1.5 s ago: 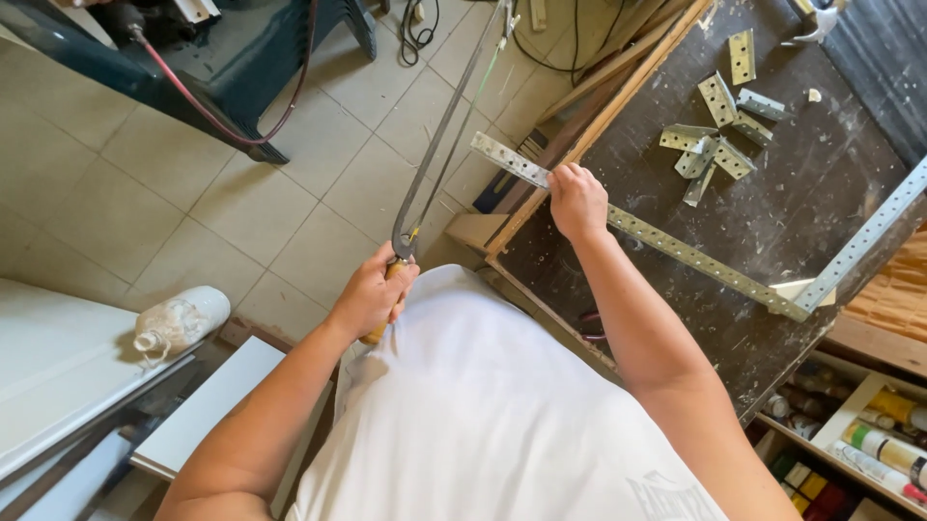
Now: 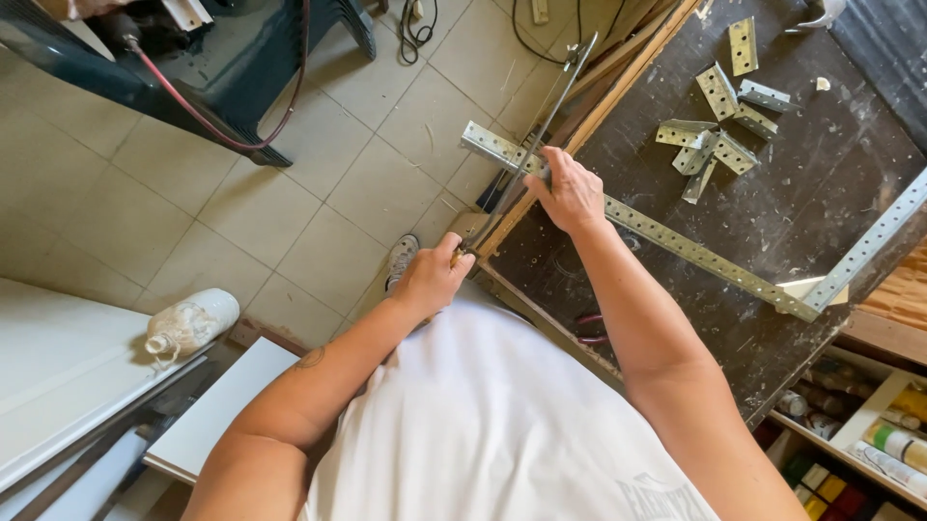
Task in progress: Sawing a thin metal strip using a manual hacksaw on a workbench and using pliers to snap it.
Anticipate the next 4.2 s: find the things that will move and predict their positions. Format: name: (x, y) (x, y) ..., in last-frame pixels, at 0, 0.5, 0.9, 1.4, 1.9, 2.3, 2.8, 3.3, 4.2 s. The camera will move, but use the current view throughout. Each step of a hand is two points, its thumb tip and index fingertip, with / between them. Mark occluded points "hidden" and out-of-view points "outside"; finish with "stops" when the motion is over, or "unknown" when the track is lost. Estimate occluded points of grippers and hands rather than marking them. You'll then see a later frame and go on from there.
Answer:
hacksaw with yellow wooden handle: (530, 152) (512, 140) (552, 153) (569, 151) (570, 140) (573, 149) stops
long perforated metal angle strip: (681, 246) (682, 235) (699, 245) (715, 237) (708, 233) (721, 233) (721, 233) (718, 232) (706, 235)
left hand: (469, 257)/(461, 253) (472, 238)/(461, 251) (499, 245)/(479, 257) (522, 241)/(502, 247) (535, 246)/(504, 249) (527, 250)/(496, 263) (547, 239)/(522, 270) (542, 243)/(518, 274) (555, 240)/(524, 261)
right hand: (526, 180)/(544, 155) (523, 177)/(536, 146) (547, 185)/(565, 151) (560, 176)/(574, 156) (565, 174)/(574, 175) (573, 170)/(578, 169) (575, 168)/(580, 165) (568, 171)/(571, 171) (556, 169)/(565, 173)

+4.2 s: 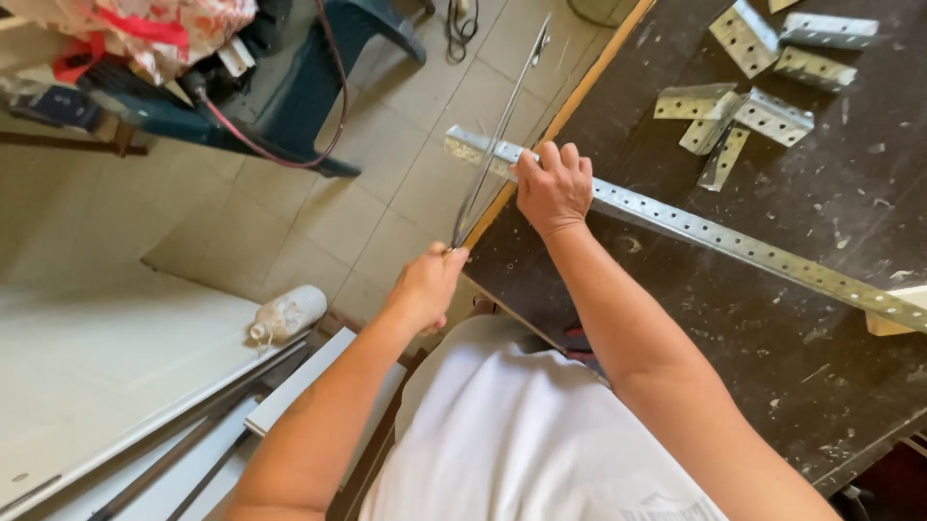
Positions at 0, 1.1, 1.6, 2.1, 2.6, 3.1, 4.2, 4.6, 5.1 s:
hacksaw with yellow wooden handle: (495, 142) (499, 133) (508, 111) (499, 127) (484, 143) (497, 148) (483, 154) (491, 143) (484, 153)
long perforated metal angle strip: (710, 233) (711, 222) (720, 227) (719, 221) (707, 218) (706, 216) (715, 223) (716, 219) (706, 213)
left hand: (463, 249)/(451, 269) (457, 234)/(444, 247) (470, 220)/(458, 237) (465, 234)/(455, 259) (446, 261)/(435, 284) (464, 272)/(445, 286) (441, 282)/(425, 291) (453, 262)/(435, 271) (448, 282)/(428, 291)
right hand: (519, 164)/(528, 167) (514, 168)/(530, 153) (516, 164)/(531, 147) (514, 168)/(530, 155) (515, 170)/(532, 155) (514, 171)/(530, 150) (498, 170)/(520, 140) stops

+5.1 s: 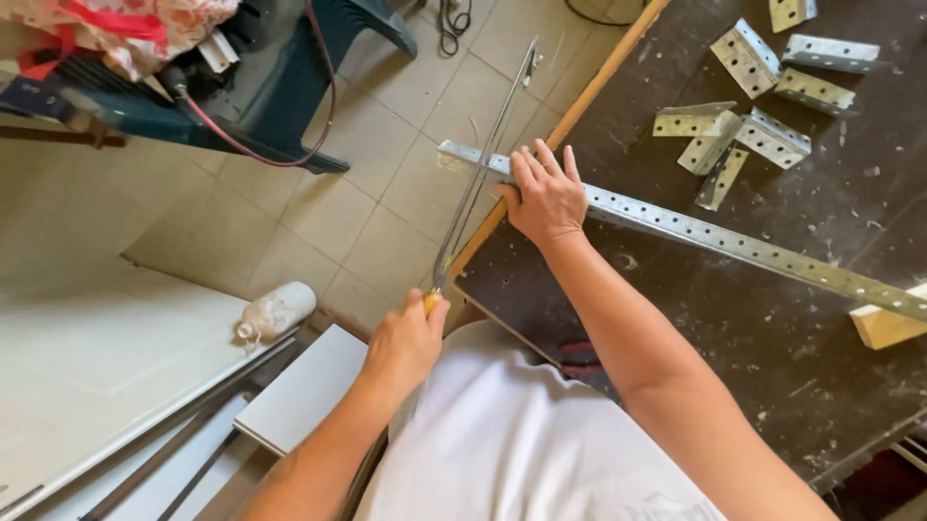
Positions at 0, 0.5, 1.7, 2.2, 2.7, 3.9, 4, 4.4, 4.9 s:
hacksaw with yellow wooden handle: (479, 171) (494, 149) (470, 185) (479, 175) (490, 165) (507, 133) (502, 135) (514, 119) (500, 136)
long perforated metal angle strip: (702, 234) (702, 234) (698, 226) (696, 228) (705, 236) (498, 167) stops
left hand: (444, 304)/(423, 311) (462, 263)/(445, 272) (435, 321)/(415, 331) (448, 301)/(421, 309) (454, 296)/(428, 298) (477, 251)/(450, 263) (469, 271)/(444, 279) (471, 248)/(444, 257) (469, 276)/(445, 290)
right hand: (496, 186)/(513, 154) (498, 184)/(514, 153) (492, 185)/(509, 156) (494, 186)/(512, 155) (501, 192)/(513, 161) (510, 202)/(512, 169) (514, 203)/(516, 168) (514, 201)/(515, 165) (508, 196)/(524, 168)

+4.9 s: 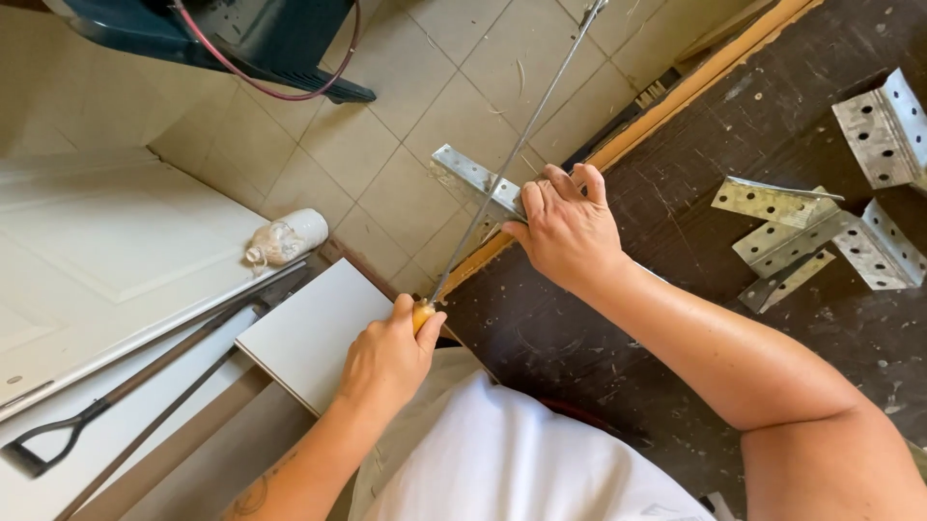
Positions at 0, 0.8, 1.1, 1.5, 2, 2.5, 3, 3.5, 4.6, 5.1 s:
hacksaw with yellow wooden handle: (514, 152) (506, 169) (510, 160) (495, 192) (482, 192) (484, 193) (503, 170) (507, 176) (492, 169) (504, 172)
long perforated metal angle strip: (504, 192) (501, 194) (503, 191) (502, 192) (497, 192) (500, 193) (505, 189) (715, 338) (700, 348) (691, 348)
left hand: (440, 319)/(413, 322) (425, 324)/(401, 325) (435, 317)/(414, 316) (418, 345)/(390, 336) (405, 336)/(384, 335) (397, 348)/(380, 346) (431, 332)/(407, 340) (432, 332)/(414, 331) (425, 304)/(421, 299) (425, 307)/(409, 303)
right hand: (506, 231)/(534, 202) (505, 231)/(536, 211) (501, 234)/(536, 208) (501, 227)/(540, 213) (498, 233)/(532, 211) (502, 232)/(537, 211) (506, 227)/(539, 206) (502, 230)/(530, 192) (571, 168)/(597, 145) (496, 208)/(531, 202)

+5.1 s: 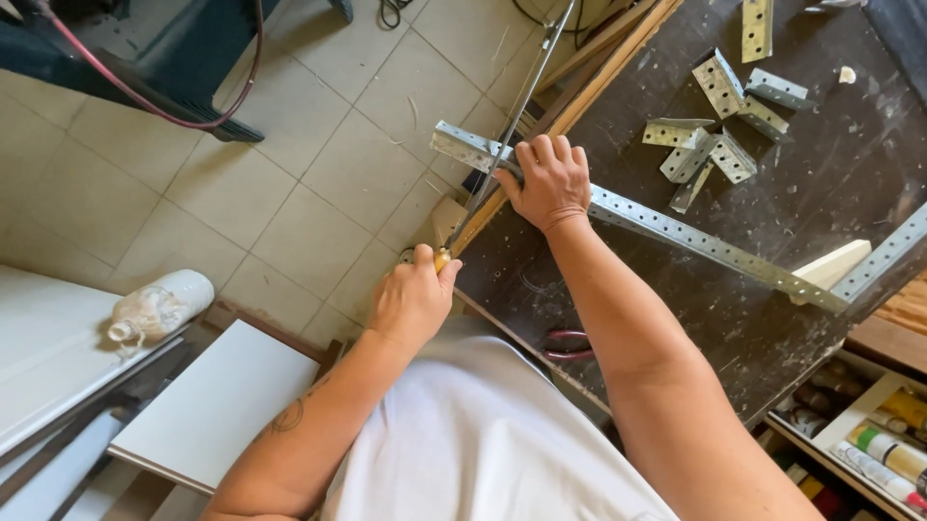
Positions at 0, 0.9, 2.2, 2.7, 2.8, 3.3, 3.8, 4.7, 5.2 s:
hacksaw with yellow wooden handle: (511, 127) (508, 116) (498, 153) (526, 93) (511, 117) (522, 113) (523, 88) (515, 109) (503, 129)
left hand: (456, 263)/(428, 271) (472, 238)/(444, 243) (458, 281)/(423, 287) (486, 206)/(455, 210) (471, 236)/(441, 243) (478, 227)/(448, 229) (487, 203)/(454, 202) (477, 236)/(457, 243) (472, 257)/(439, 257)
right hand: (495, 169)/(524, 158) (488, 176)/(512, 149) (489, 174)/(513, 151) (493, 167)/(519, 145) (492, 177)/(516, 154) (490, 187)/(515, 161) (488, 173)/(515, 151) stops

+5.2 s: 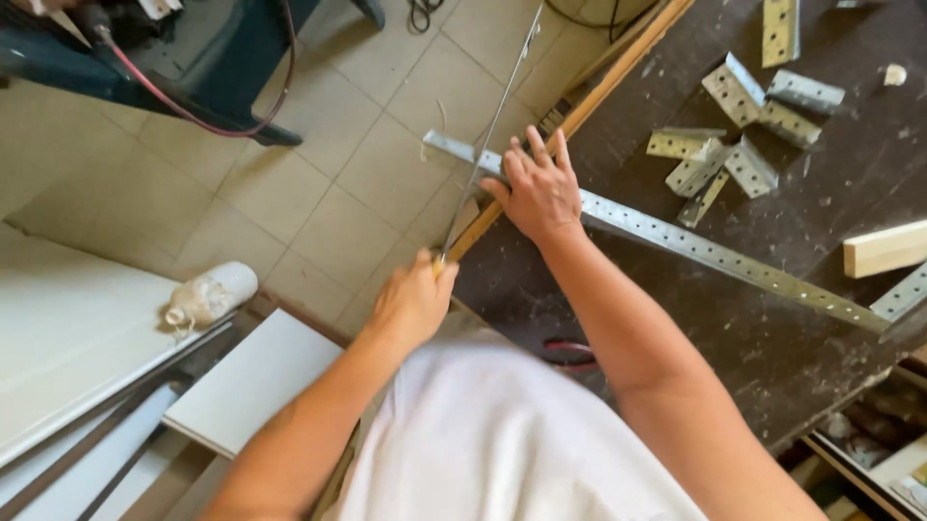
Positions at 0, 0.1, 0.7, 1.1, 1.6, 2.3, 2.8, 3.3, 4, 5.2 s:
hacksaw with yellow wooden handle: (490, 137) (511, 93) (495, 119) (489, 125) (499, 119) (495, 120) (499, 119) (488, 147) (490, 119) (492, 96)
left hand: (455, 265)/(430, 263) (473, 211)/(451, 213) (458, 248)/(435, 250) (457, 254)/(432, 255) (466, 240)/(445, 237) (462, 242)/(444, 236) (470, 232)/(446, 228) (452, 260)/(424, 254) (467, 241)/(442, 236) (470, 212)/(456, 212)
right hand: (480, 180)/(509, 159) (483, 178)/(512, 158) (480, 184)/(510, 163) (476, 186)/(510, 170) (511, 153)/(527, 163) (513, 146)/(524, 137) (484, 204)/(512, 180) (476, 193)/(507, 174) (481, 199)/(506, 174) (485, 197)/(506, 169)

